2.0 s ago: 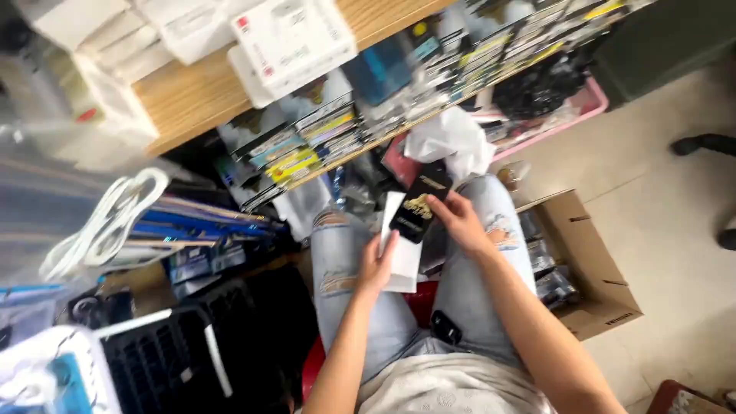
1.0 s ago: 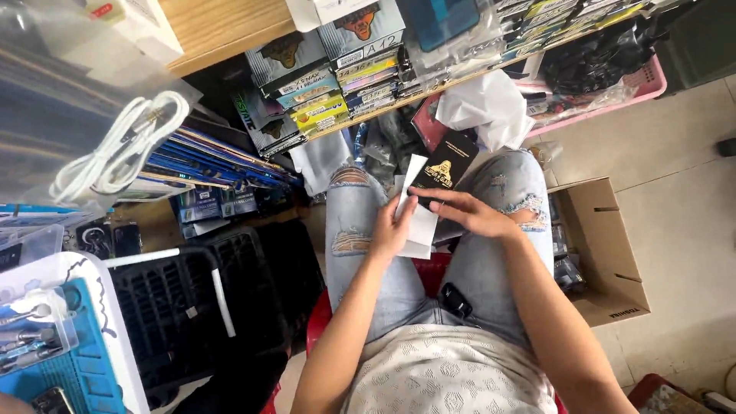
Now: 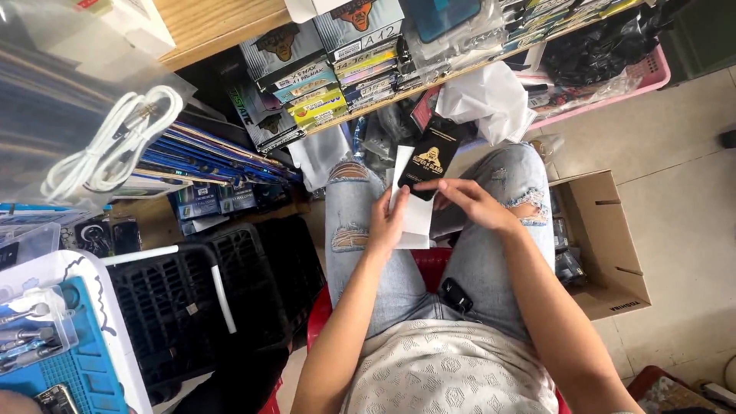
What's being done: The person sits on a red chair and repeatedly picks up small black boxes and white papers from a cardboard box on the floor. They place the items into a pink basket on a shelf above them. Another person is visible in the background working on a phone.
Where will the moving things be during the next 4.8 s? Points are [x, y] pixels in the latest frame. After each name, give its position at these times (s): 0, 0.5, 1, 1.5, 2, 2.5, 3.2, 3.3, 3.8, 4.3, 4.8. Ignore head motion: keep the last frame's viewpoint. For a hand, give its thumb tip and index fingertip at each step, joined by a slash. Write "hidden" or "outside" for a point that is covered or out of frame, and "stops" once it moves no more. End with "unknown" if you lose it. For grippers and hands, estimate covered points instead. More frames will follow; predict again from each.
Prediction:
black screen protector with gold logo: [429, 160] [433, 163] [400, 182] [390, 202] [382, 212] [385, 209] [393, 208] [393, 207] [435, 165] [437, 179] [425, 168]
white paper sleeve: [414, 209] [413, 212] [386, 238] [375, 266] [373, 268] [376, 263] [382, 260] [383, 257] [408, 224] [413, 223] [407, 221]
left hand: [409, 185]/[418, 193] [413, 187]/[420, 194] [378, 221]/[388, 216] [366, 250]/[377, 242] [355, 258]/[359, 231] [360, 254]/[360, 230] [370, 252]/[366, 227] [370, 249]/[364, 225] [407, 206]/[409, 203] [414, 208]/[422, 205] [403, 207]/[406, 200]
right hand: [439, 181]/[417, 186] [442, 175]/[431, 150] [432, 216]/[408, 201] [411, 252]/[384, 226] [396, 259]/[375, 232] [396, 251]/[374, 224] [396, 263]/[373, 231] [394, 256]/[372, 229] [417, 208]/[410, 175] [449, 173]/[460, 134] [431, 188]/[419, 177]

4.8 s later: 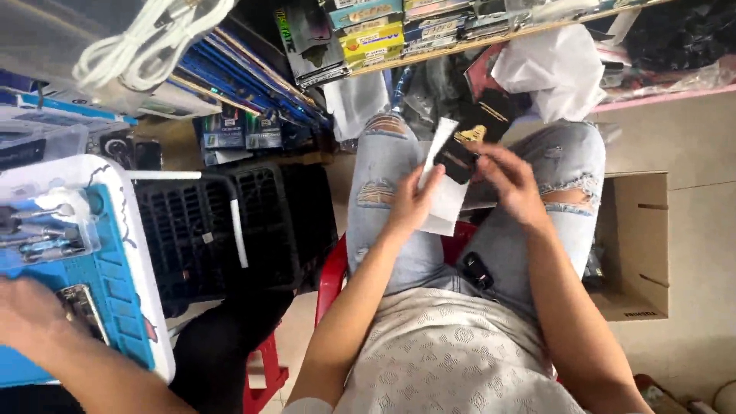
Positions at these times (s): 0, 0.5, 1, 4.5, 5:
white paper sleeve: [443, 190] [438, 187] [443, 190] [446, 206] [447, 209]
left hand: [442, 175]/[445, 168] [439, 170]/[446, 165] [448, 166]/[455, 168] [438, 189]/[439, 162] [437, 193]/[439, 164]
right hand: [478, 159]/[467, 145] [453, 185]/[437, 165] [479, 160]/[477, 126] unknown

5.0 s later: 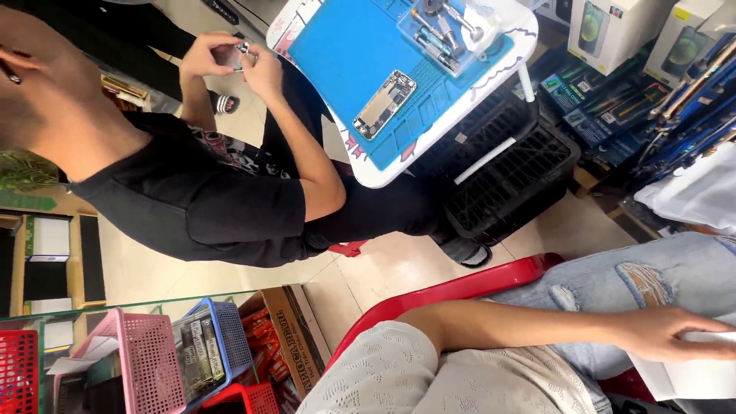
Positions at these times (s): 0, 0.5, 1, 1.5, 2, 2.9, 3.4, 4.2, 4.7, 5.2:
white paper sleeve: [695, 368] [692, 369] [728, 357] outside outside outside outside outside outside outside
left hand: [718, 351]/outside [722, 352]/outside outside outside outside outside outside outside outside outside

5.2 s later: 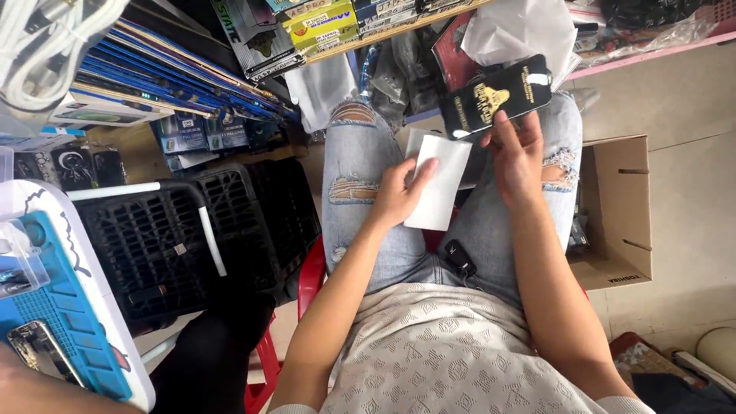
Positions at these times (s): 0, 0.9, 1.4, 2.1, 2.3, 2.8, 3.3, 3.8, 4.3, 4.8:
black screen protector with gold logo: [496, 98] [455, 136] hidden hidden hidden hidden hidden hidden hidden hidden
white paper sleeve: [437, 182] [435, 185] [448, 181] [623, 235] [573, 247] [562, 236] [557, 243] [549, 236] hidden hidden
white paper sleeve: [414, 144] [416, 141] [421, 154] [457, 179] [472, 181] [472, 182] [467, 180] [465, 181] [443, 179] [430, 180]
left hand: [436, 165]/[435, 180] [439, 157]/[446, 155] [442, 157]/[447, 157] [457, 158]/[472, 166] [476, 163]/[492, 170] [479, 163]/[492, 170] [476, 163]/[490, 170] [472, 161]/[486, 168] [448, 164]/[465, 163] [442, 168]/[444, 149]
right hand: [501, 111]/[504, 103] [472, 137]/[478, 99] [469, 152]/[467, 134] [634, 252]/[670, 230] [583, 257]/[605, 240] [550, 245]/[574, 231] [571, 256]/[577, 250] [541, 241]/[550, 240] [539, 233]/[543, 232] [610, 146]/[605, 137]

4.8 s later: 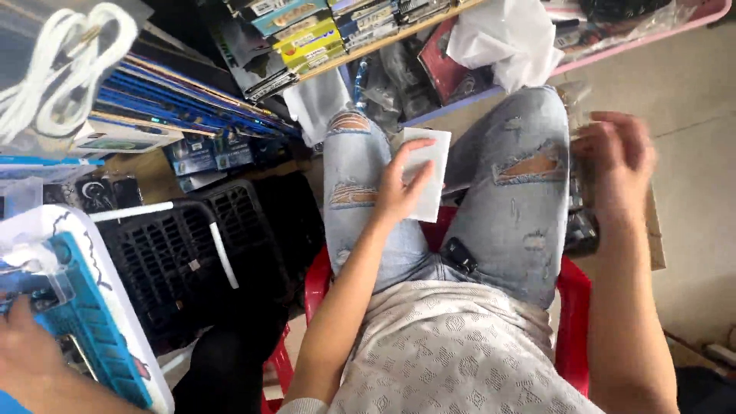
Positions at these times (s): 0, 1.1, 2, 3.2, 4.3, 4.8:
white paper sleeve: [422, 175] [438, 167] [444, 177] [422, 175] [417, 173] [414, 171]
black screen protector with gold logo: hidden [452, 130] [493, 107] [452, 122] [440, 119] [432, 115]
left hand: [432, 163]/[433, 145] [440, 162]/[434, 166] [444, 167]/[440, 172] [422, 157]/[429, 156] [415, 151]/[422, 156] [408, 146]/[416, 152]
right hand: [594, 129]/[589, 121] [463, 116]/[462, 125] [509, 92]/[496, 90] [432, 167]/[414, 140] [450, 136]/[437, 115] [437, 149]/[420, 131]

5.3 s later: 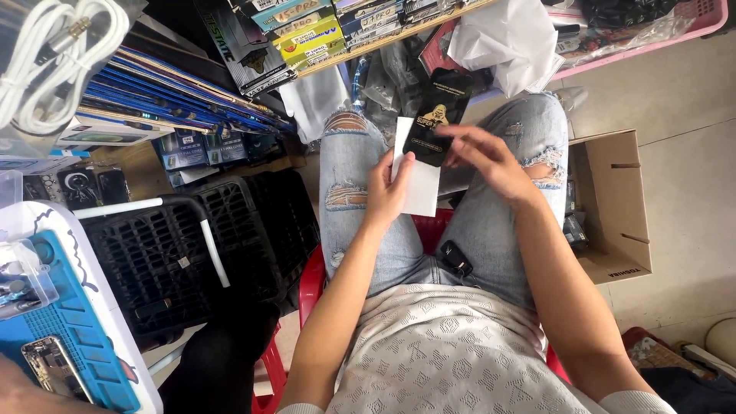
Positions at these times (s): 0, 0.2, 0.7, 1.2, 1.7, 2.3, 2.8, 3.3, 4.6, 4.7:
black screen protector with gold logo: [437, 117] [454, 128] [449, 122] [456, 129] [455, 128] [437, 113] [457, 127] [451, 124] [445, 119] [456, 127]
left hand: [414, 154]/[419, 159] [425, 160]/[430, 165] [424, 158]/[430, 161] [433, 163]/[435, 168] [432, 161]/[436, 162] [412, 150]/[418, 153] [431, 160]/[434, 166] [423, 160]/[429, 165] [420, 154]/[427, 157] [425, 159]/[433, 159]
right hand: [455, 141]/[440, 127] [470, 124]/[482, 83] [443, 162]/[420, 149] [459, 138]/[458, 96] [457, 141]/[452, 109] [440, 168]/[426, 163] [469, 126]/[487, 82] [436, 175]/[416, 154] [466, 130]/[467, 97] [471, 123]/[488, 78]

